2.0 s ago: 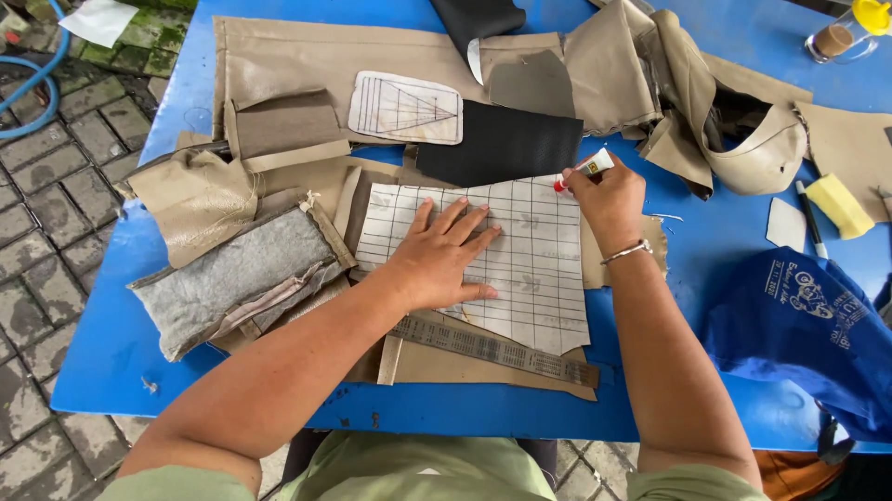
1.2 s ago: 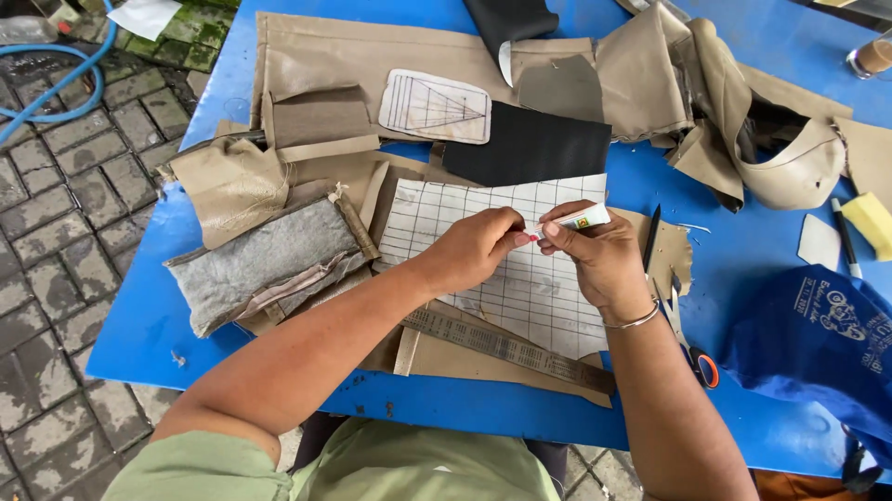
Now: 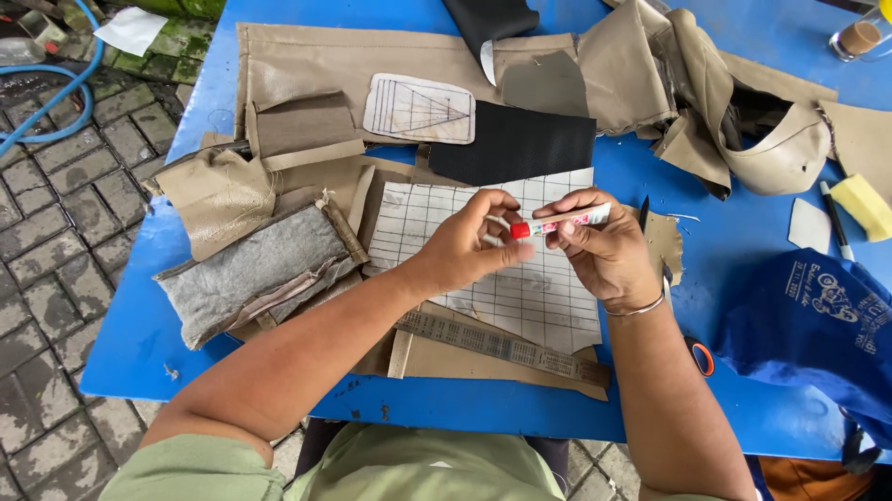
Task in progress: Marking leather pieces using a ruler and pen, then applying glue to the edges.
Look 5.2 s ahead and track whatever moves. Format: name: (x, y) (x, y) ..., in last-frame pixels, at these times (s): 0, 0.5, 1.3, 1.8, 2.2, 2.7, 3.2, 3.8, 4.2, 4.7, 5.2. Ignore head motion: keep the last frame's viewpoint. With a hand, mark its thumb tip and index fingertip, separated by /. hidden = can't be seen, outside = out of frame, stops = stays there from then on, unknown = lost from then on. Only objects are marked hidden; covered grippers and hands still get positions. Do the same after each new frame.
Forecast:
small white glue tube: (571, 218) (577, 224) (733, 188) (620, 174) (597, 163) (596, 169) (592, 206) (593, 238) (593, 274) (599, 297) (598, 322)
red glue cap: (520, 231) hidden hidden (610, 302) stops
left hand: (530, 253)/(515, 207) (524, 227)/(517, 199) (638, 324)/(628, 301) (528, 262)/(521, 213) (524, 262)/(521, 208) (523, 261)/(520, 209) (524, 259)/(523, 215) (524, 260)/(521, 214) (507, 273)/(514, 215) (477, 294)/(477, 254) (470, 292)/(475, 249)
right hand: (561, 224)/(561, 207) (556, 226)/(564, 213) (730, 185)/(732, 179) (607, 180)/(609, 171) (589, 169)/(592, 167) (588, 177)/(588, 174) (588, 211)/(586, 211) (586, 246)/(585, 243) (583, 279)/(584, 279) (586, 301)/(590, 302) (585, 323)/(584, 319)

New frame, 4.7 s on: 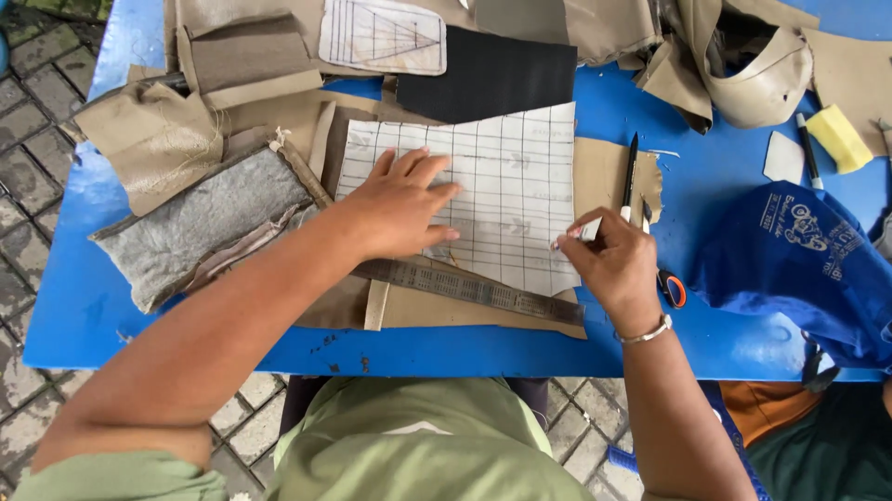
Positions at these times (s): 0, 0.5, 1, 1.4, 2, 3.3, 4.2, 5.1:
small white glue tube: (583, 232) (581, 257) (580, 273) (586, 263) (565, 101) (551, 120) (546, 176) (550, 241)
right hand: (569, 237)/(573, 237) (568, 259)/(567, 255) (567, 273)/(567, 271) (573, 261)/(569, 257) (545, 109)/(550, 101) (531, 128)/(547, 135) (528, 181)/(547, 189) (525, 240)/(537, 246)

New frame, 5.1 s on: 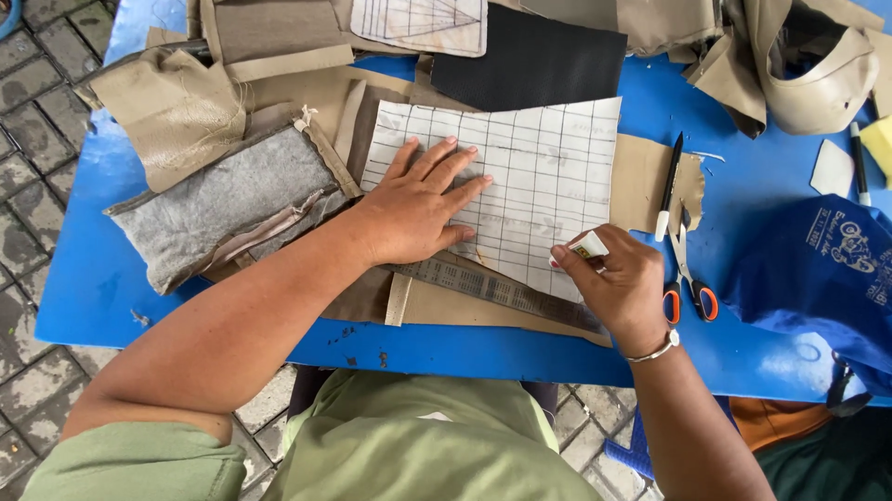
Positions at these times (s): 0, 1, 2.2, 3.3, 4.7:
small white glue tube: (584, 248) (575, 89) (562, 159) (554, 221) (533, 116)
left hand: (479, 231)/(482, 186) (474, 234)/(485, 184) (476, 233)/(486, 182) (482, 216)/(480, 165) (468, 169)/(467, 133)
right hand: (556, 244)/(569, 252) (552, 90)/(565, 93) (541, 161)/(557, 173) (535, 223)/(556, 232) (513, 121)/(518, 111)

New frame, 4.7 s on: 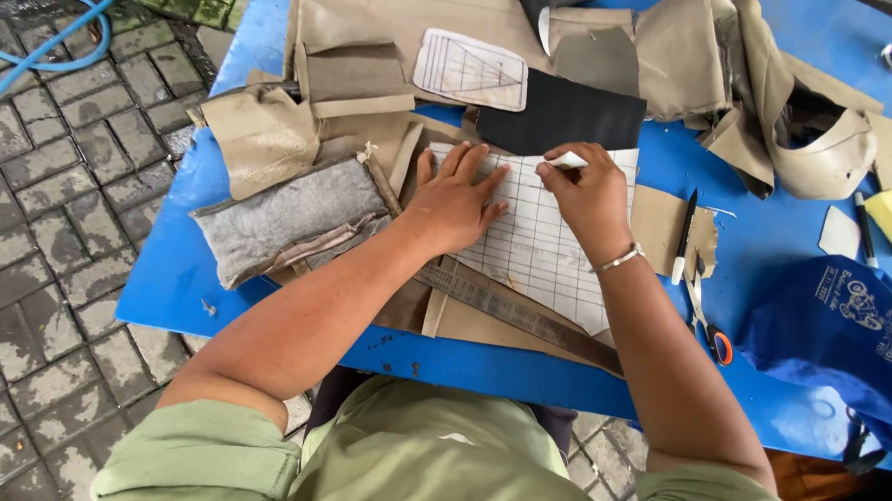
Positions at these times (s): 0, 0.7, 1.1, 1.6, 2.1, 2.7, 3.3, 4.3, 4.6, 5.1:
small white glue tube: (563, 161) (543, 155) (540, 177) (533, 216) (531, 252) (579, 141) (570, 161) (552, 229) (545, 248) (573, 188)
left hand: (504, 202)/(503, 173) (479, 229)/(484, 200) (478, 232)/(483, 203) (479, 231)/(484, 202) (479, 230)/(484, 199) (479, 232)/(483, 199) (479, 233)/(483, 199) (480, 233)/(478, 192) (480, 232)/(477, 190) (467, 199)/(463, 181)
right hand: (545, 165)/(550, 156) (523, 160)/(537, 165) (522, 181)/(535, 189) (514, 217)/(532, 225) (508, 253)/(520, 262) (565, 142)/(569, 145) (553, 165)/(559, 170) (535, 234)/(560, 247) (526, 253)/(558, 263) (547, 194)/(550, 176)

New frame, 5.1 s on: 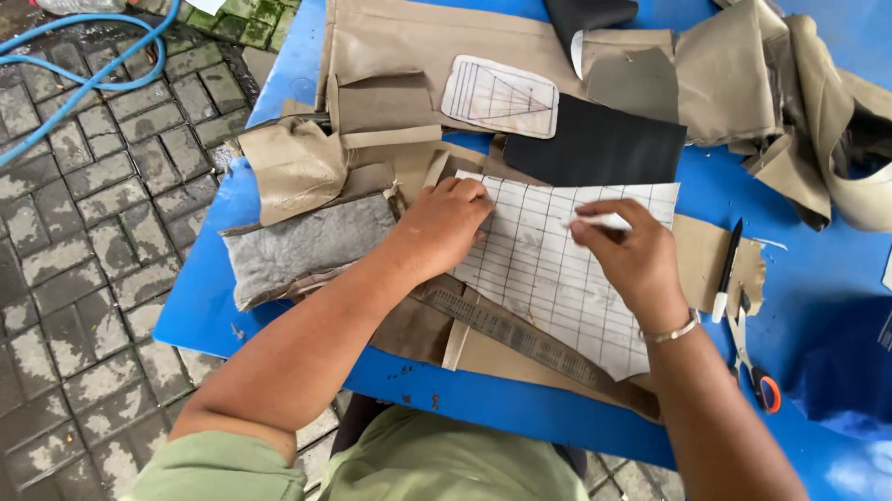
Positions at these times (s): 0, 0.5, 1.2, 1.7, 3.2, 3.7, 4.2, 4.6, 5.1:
small white glue tube: (602, 221) (554, 169) (534, 236) (513, 264) (503, 208) (495, 241) (486, 269) (502, 157) (495, 171)
left hand: (491, 229)/(488, 209) (483, 235)/(493, 213) (481, 235)/(485, 216) (477, 230)/(482, 219) (460, 234)/(462, 215) (456, 227)/(464, 216) (455, 231)/(457, 206) (454, 215)/(457, 200) (461, 210)/(459, 197)
right hand: (575, 227)/(578, 208) (529, 178)/(532, 174) (513, 242)/(517, 237) (501, 276)/(510, 278) (486, 217)/(493, 218) (473, 249)/(479, 250) (464, 278)/(471, 276) (487, 157)/(491, 157) (478, 172)/(483, 174)

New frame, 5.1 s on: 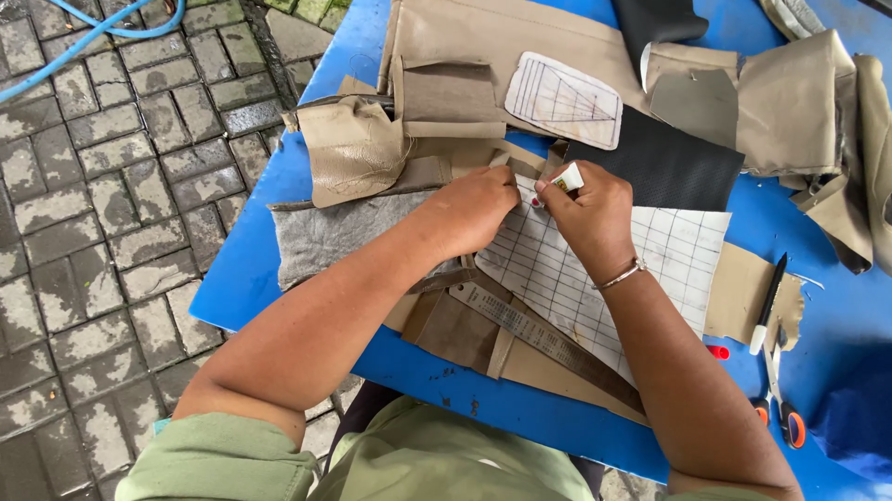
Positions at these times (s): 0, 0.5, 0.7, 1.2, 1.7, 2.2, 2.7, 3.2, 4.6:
small white glue tube: (562, 181) (543, 224) (536, 241) (529, 261) (509, 242) (540, 254) (570, 269) (593, 278) (660, 305)
left hand: (514, 216)/(511, 201) (511, 221)/(508, 207) (508, 224)/(508, 208) (500, 229)/(509, 211) (498, 229)/(513, 211) (494, 235)/(511, 209) (510, 241)/(519, 240) (511, 266)/(538, 241) (513, 264)/(538, 252)
right hand: (543, 180)/(548, 183) (526, 227)/(529, 227) (516, 244)/(522, 248) (507, 262)/(512, 268) (486, 241)/(496, 240) (517, 256)/(523, 259) (542, 268)/(549, 273) (567, 275)/(574, 280) (634, 302)/(639, 302)

